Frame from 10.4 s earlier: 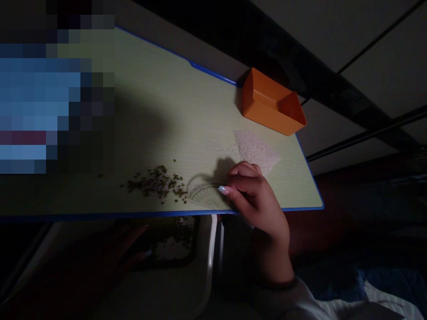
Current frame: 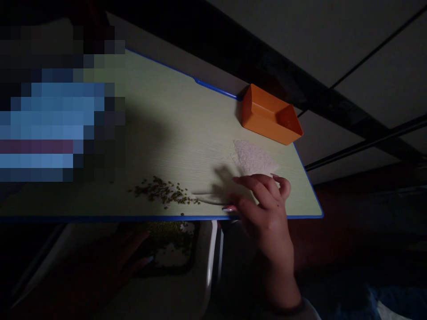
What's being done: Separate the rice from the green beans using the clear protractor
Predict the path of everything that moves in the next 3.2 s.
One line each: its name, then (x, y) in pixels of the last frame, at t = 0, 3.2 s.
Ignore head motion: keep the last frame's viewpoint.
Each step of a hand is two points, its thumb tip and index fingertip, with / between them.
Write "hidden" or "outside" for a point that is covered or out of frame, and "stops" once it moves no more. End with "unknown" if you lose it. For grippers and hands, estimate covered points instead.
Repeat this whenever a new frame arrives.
right hand: (233, 200)/(230, 204) (231, 185)/(230, 200)

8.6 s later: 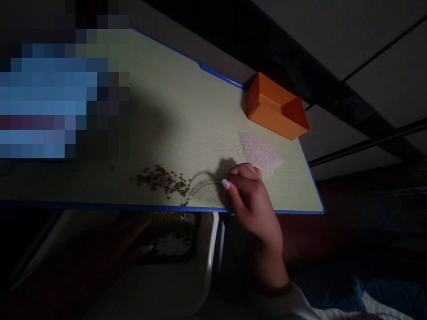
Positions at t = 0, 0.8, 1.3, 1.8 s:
clear plastic protractor: (209, 193) (207, 199) (207, 198) (201, 197)
right hand: (225, 181)/(226, 200) (225, 187)/(228, 205) (223, 186)/(226, 205) (217, 185)/(219, 202)

